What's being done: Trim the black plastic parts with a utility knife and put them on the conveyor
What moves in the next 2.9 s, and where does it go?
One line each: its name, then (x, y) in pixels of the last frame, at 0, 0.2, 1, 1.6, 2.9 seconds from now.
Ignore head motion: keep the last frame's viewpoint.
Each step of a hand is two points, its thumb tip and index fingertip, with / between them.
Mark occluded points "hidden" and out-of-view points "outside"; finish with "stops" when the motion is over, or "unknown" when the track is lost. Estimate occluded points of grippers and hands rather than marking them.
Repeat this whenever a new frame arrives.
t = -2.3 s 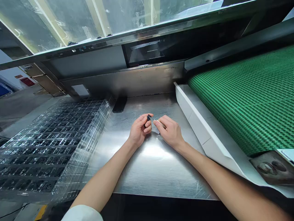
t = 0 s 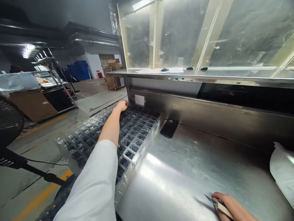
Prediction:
utility knife with cream handle: hidden hidden (220, 204) (218, 202) (225, 197)
left hand: (128, 108)/(127, 107) (126, 109)/(127, 107) (120, 114)/(124, 113) (123, 118)/(121, 115) (254, 201)/(245, 190)

